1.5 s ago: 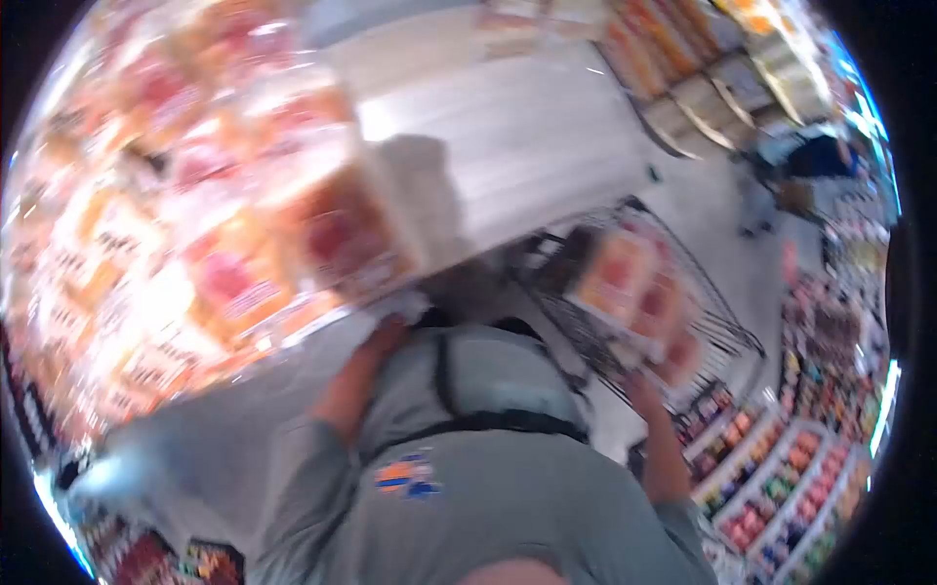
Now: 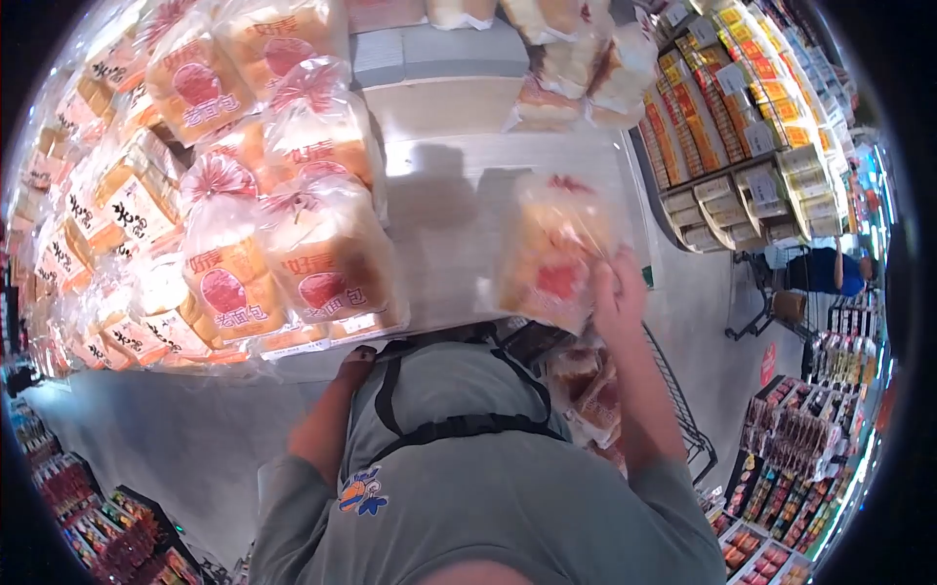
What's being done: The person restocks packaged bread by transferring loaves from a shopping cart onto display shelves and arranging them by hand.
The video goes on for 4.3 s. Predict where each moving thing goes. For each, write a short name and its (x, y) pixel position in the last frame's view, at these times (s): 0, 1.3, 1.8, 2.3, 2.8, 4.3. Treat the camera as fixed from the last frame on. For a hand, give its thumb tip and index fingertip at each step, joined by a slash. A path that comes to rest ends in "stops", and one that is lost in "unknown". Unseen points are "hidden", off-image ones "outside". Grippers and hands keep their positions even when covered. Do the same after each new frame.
bagged bread loaf with red label: (556, 252) (417, 173) stops
bagged bread loaf with red label: (623, 398) (623, 398) (616, 398) (619, 406) (571, 198) (470, 161)
bagged bread loaf with red label: hidden (654, 415) hidden hidden hidden (611, 409)
left hand: (375, 358)/(374, 355) (368, 368)/(372, 357) (411, 347)/(402, 341) (385, 366)/(382, 361) (356, 384)/(359, 379) (411, 352)/(407, 350)
right hand: (601, 269)/(603, 280) (564, 341)/(576, 323) (613, 405)/(637, 402) (647, 407)/(643, 409) (616, 193)/(598, 189) (619, 424)/(618, 432)

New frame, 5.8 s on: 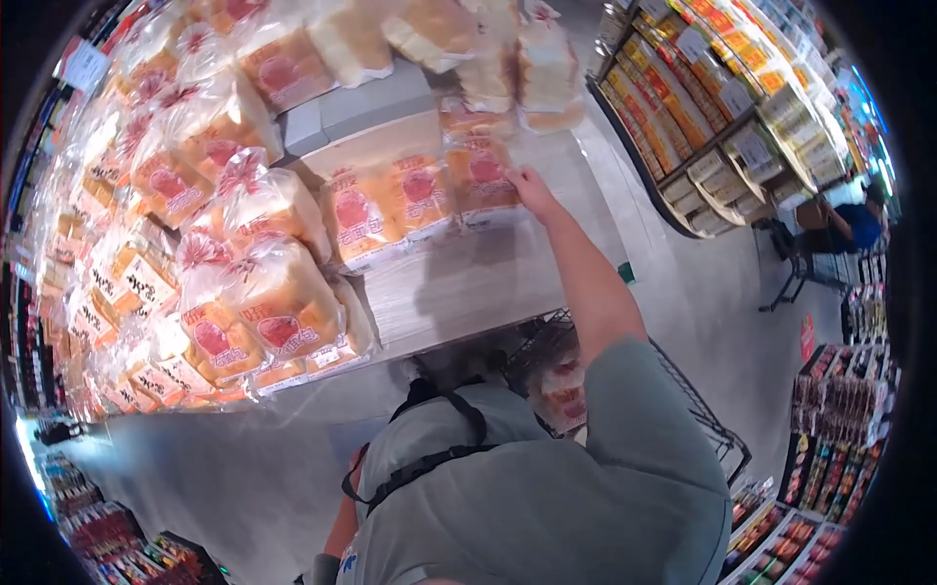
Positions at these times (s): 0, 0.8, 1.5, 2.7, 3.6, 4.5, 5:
bagged bread loaf with red label: hidden (645, 462) (638, 458) (568, 165) (559, 143) stops
left hand: (375, 453)/(374, 449) (410, 382)/(410, 384) (376, 385)/(377, 387) (367, 424)/(366, 417) (376, 418)/(378, 412) unknown
right hand: (509, 174)/(509, 182) (632, 455)/(640, 456) (654, 456)/(653, 466) (594, 178)/(582, 177) (610, 218)/(604, 209) (655, 420)/(680, 417) (659, 420)/(665, 422)

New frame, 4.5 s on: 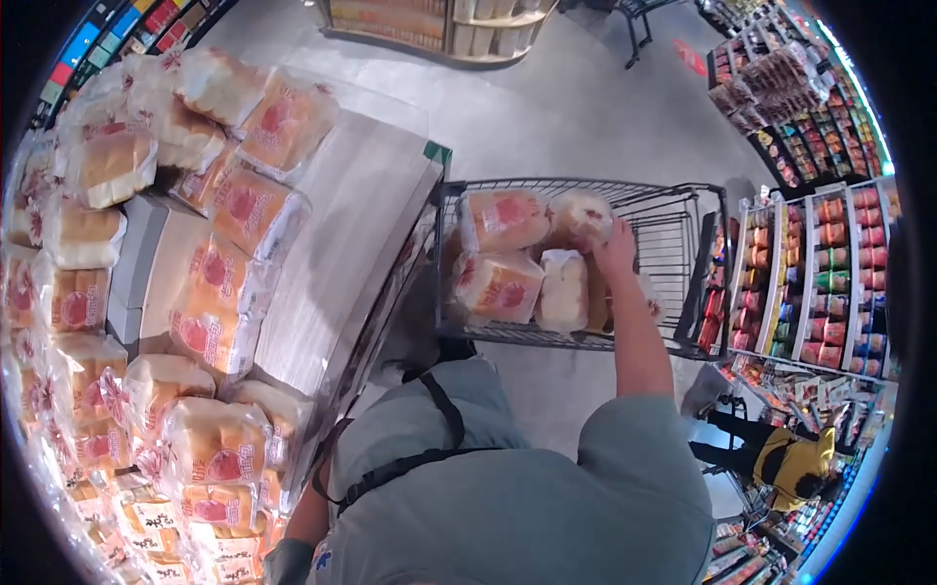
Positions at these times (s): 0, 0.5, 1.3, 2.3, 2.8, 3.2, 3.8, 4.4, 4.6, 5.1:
bagged bread loaf with red label: (581, 219) (574, 229) (496, 236) (314, 149) (329, 159) (324, 144) stops
bagged bread loaf with red label: (499, 285) (499, 285) (499, 285) (499, 285) (499, 285) (499, 285) (499, 285) (500, 287) (496, 288) (445, 287)
right hand: (592, 241)/(614, 218) (596, 238)/(604, 234) (604, 171)/(596, 159) (351, 86)/(340, 79) (344, 130)/(358, 102) (331, 124)/(355, 93) (442, 217)/(431, 220) (495, 312)/(477, 291) (502, 313)/(489, 296) (471, 257)/(457, 233)

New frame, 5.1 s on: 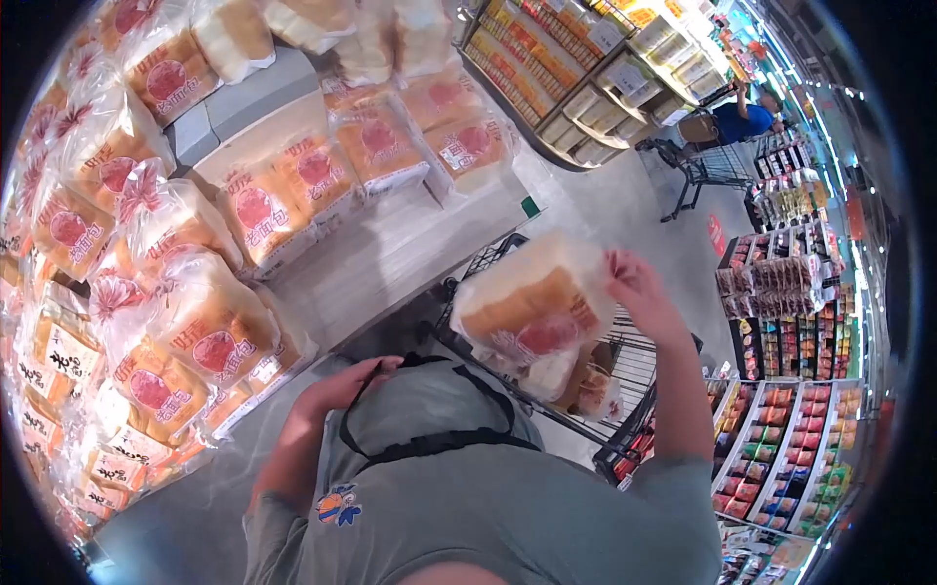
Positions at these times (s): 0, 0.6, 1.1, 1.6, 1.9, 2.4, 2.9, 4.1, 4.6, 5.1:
bagged bread loaf with red label: (530, 303) (474, 207) (495, 198) (511, 191) stops
bagged bread loaf with red label: (542, 286) (542, 286) (542, 286) (542, 286) (542, 286) (537, 284) (534, 282) (476, 341) (402, 236) (419, 213)
left hand: (382, 376)/(400, 361) (441, 239)/(426, 225) (479, 244)/(469, 217) (458, 288)/(455, 272) (393, 384)/(393, 378) (352, 421)/(349, 414) (353, 456)/(353, 453) (389, 378)/(355, 333) (358, 266)/(363, 256) (405, 245)/(379, 228)
right hand: (605, 284)/(599, 266) (524, 181)/(516, 185) (531, 177)/(529, 170) (609, 242)/(611, 236) (576, 291)/(573, 297) (552, 299)/(561, 298) (558, 297)/(569, 295) (546, 308)/(549, 284) (403, 176)/(400, 171) (415, 155)/(410, 150)

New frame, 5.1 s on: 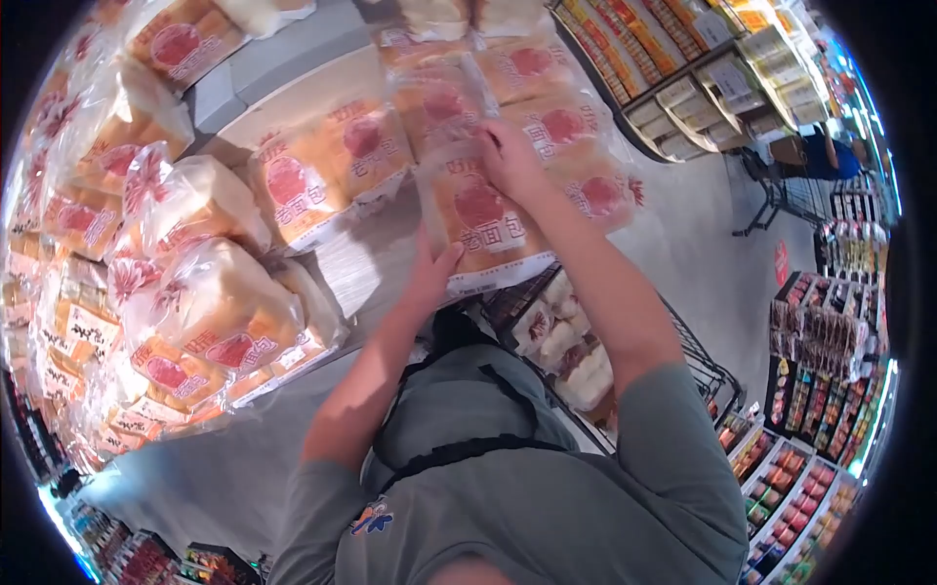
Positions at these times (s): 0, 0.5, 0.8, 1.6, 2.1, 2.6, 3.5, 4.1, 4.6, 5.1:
bagged bread loaf with red label: (589, 377) (589, 377) (589, 377) (589, 377) (589, 377) (594, 374) (607, 370) (561, 388) (382, 275) (399, 243)
left hand: (457, 246)/(431, 217) (479, 241)/(449, 220) (475, 239)/(452, 219) (365, 305)/(350, 288) (333, 261)/(329, 257) (308, 235)/(312, 230) (458, 345)/(460, 334) (498, 461)/(500, 345) (344, 289)/(380, 277) (365, 250)/(385, 238)
right hand: (483, 139)/(477, 132) (490, 149)/(485, 141) (464, 187)/(461, 163) (548, 314)/(557, 292) (599, 393)/(601, 384) (608, 399)/(613, 394) (611, 397)/(613, 396) (656, 391)/(633, 387) (393, 293)/(397, 272) (401, 299)/(407, 254)

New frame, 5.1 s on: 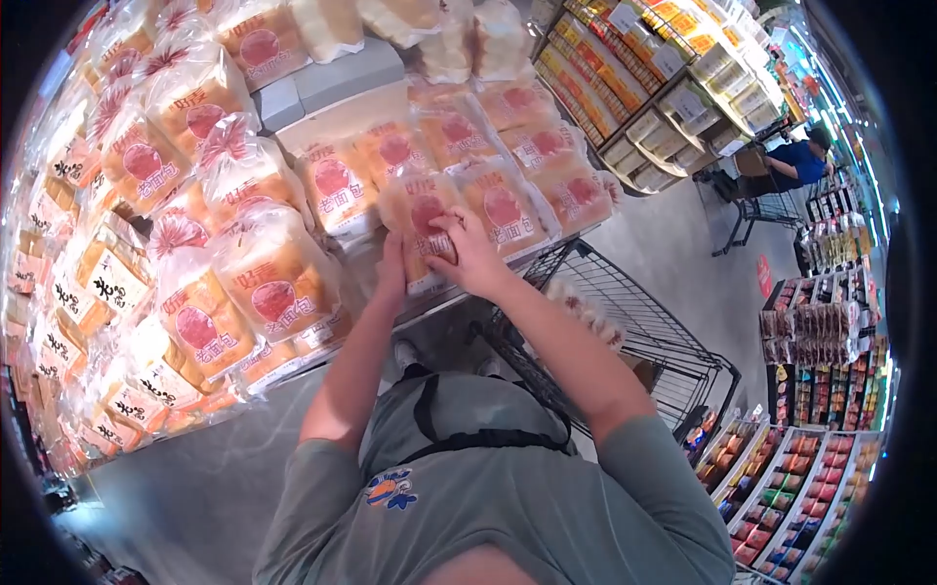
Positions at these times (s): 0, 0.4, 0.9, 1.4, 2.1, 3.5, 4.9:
bagged bread loaf with red label: (425, 230) (424, 246) (386, 262) (368, 266) (381, 270) (372, 269) (372, 269)
bagged bread loaf with red label: hidden hidden hidden hidden (571, 351) (629, 366) (445, 226)
left hand: (396, 236)/(409, 233) (400, 252)/(411, 256) (389, 295)/(382, 287) (402, 262)/(390, 234) (398, 239)/(388, 213) (569, 344)/(562, 318) (439, 300)/(414, 285)
right hand: (432, 261)/(439, 223) (426, 248)/(445, 204) (400, 282)/(407, 232) (377, 292)/(385, 245) (568, 362)/(567, 355) (698, 357)/(687, 358) (434, 164)/(433, 162)

